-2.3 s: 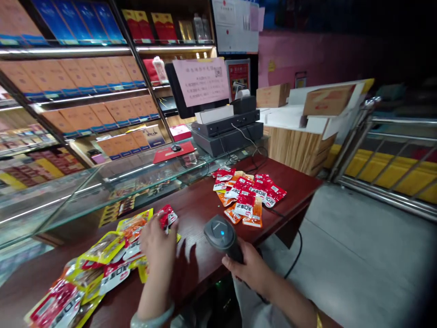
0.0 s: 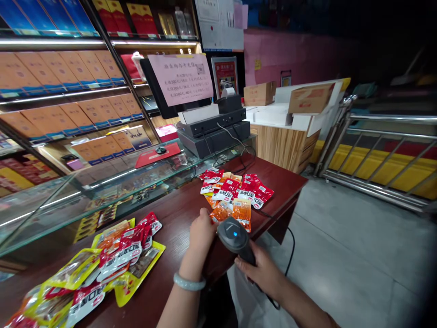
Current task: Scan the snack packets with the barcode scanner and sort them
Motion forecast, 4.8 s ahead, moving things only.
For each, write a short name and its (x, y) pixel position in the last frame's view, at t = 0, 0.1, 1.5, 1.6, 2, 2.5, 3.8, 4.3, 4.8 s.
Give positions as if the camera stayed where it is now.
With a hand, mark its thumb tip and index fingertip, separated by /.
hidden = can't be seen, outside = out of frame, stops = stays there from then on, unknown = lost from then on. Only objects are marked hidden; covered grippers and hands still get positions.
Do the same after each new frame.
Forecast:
gray barcode scanner: (236, 240) (233, 240) (250, 235) (251, 235) (243, 234) (224, 243) (228, 233) (207, 244) (227, 234)
orange snack packet: (221, 212) (211, 217) (172, 230) stops
orange snack packet: (242, 213) (242, 213) (242, 213) (242, 213) (221, 212) (171, 219) (157, 224) stops
red snack packet: hidden hidden hidden hidden hidden (226, 191) (202, 216) (176, 230) (155, 244)
left hand: (213, 221)/(209, 217) (206, 227)/(200, 223) (231, 220)/(230, 219) (233, 219)/(232, 219) (221, 228)/(216, 223) (177, 227)/(163, 224) (202, 223)/(195, 222) (175, 236)/(168, 237) (204, 208)/(201, 211)
right hand: (230, 259)/(230, 246) (228, 258)/(228, 247) (246, 252)/(245, 244) (246, 252)/(245, 244) (238, 252)/(242, 249) (221, 265)/(222, 259) (223, 253)/(224, 244) (201, 266)/(206, 261) (223, 252)/(223, 244)

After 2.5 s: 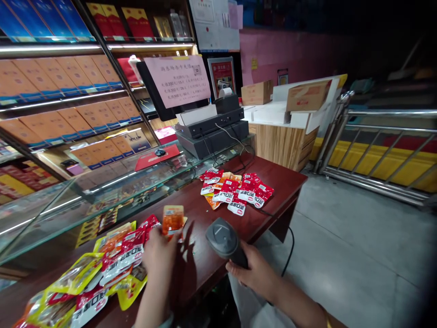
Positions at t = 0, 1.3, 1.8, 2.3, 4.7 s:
gray barcode scanner: (225, 242) (229, 232) (209, 245) (229, 234) hidden
orange snack packet: (173, 220) (159, 226) stops
red snack packet: (226, 191) (203, 217) (177, 232) (156, 248) (156, 248)
left hand: (179, 228)/(165, 226) (204, 223)/(196, 223) (176, 238)/(170, 239) (205, 208)/(202, 212) (229, 213)/(223, 198)
right hand: (224, 265)/(224, 259) (225, 252)/(226, 244) (203, 267)/(209, 261) (225, 252)/(225, 244) unknown

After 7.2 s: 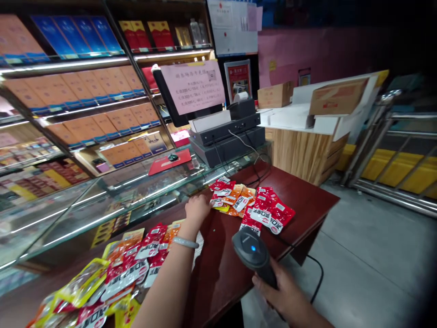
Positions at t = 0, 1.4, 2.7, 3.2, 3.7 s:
gray barcode scanner: (253, 253) (226, 273) (255, 255) (243, 247) (234, 259)
red snack packet: (222, 188) (193, 221) (169, 217) stops
red snack packet: hidden (226, 208) (227, 194) (213, 216) (213, 210)
left hand: (213, 203)/(206, 201) (182, 226)/(184, 232) (227, 206)/(218, 198) (215, 226)/(206, 224) (198, 222)/(194, 218)
right hand: (248, 275)/(246, 264) (220, 303)/(223, 290) (251, 281)/(251, 264) (238, 268)/(243, 267) (227, 287)/(229, 269)

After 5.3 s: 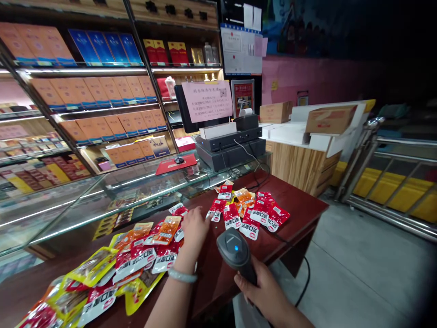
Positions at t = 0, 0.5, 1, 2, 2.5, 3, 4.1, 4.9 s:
gray barcode scanner: hidden (240, 239) (227, 242) (227, 249) (238, 247) (249, 244) hidden (249, 228)
red snack packet: (216, 210) (217, 217) (194, 226) (174, 230) (166, 235) (166, 235) (166, 235) hidden
left hand: (208, 214)/(201, 209) (215, 225)/(209, 221) (196, 233)/(186, 233) (178, 237)/(166, 238) (232, 221)/(221, 216) (223, 228)/(219, 226) (200, 211)/(191, 206) (221, 200)/(218, 198)

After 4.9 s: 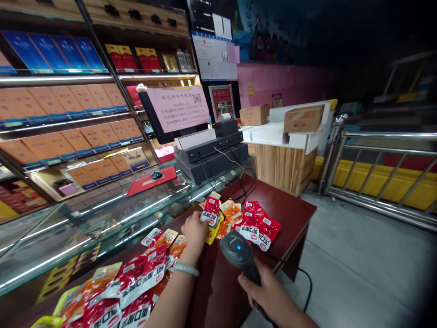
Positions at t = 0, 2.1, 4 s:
small red snack packet: (211, 210) (147, 246) hidden
yellow snack packet: (212, 231) (202, 232) (133, 266)
small orange snack packet: (212, 198) (212, 198) (210, 215)
left hand: (207, 218)/(203, 216) (206, 237)/(197, 237) (209, 225)/(202, 220)
right hand: (234, 274)/(233, 266) (229, 283)/(232, 281) unknown

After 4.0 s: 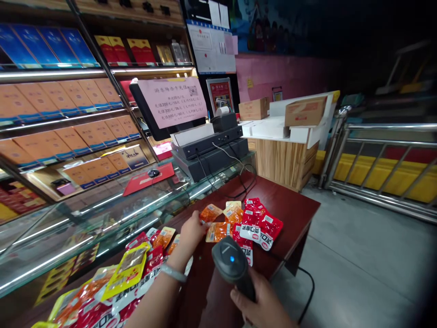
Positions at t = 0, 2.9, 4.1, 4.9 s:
small orange snack packet: (210, 214) (155, 284) stops
red snack packet: (242, 246) (242, 246) (200, 312) outside
left hand: (208, 224)/(201, 219) (230, 249)/(219, 242) (204, 310)/(191, 305) (215, 266)/(202, 253)

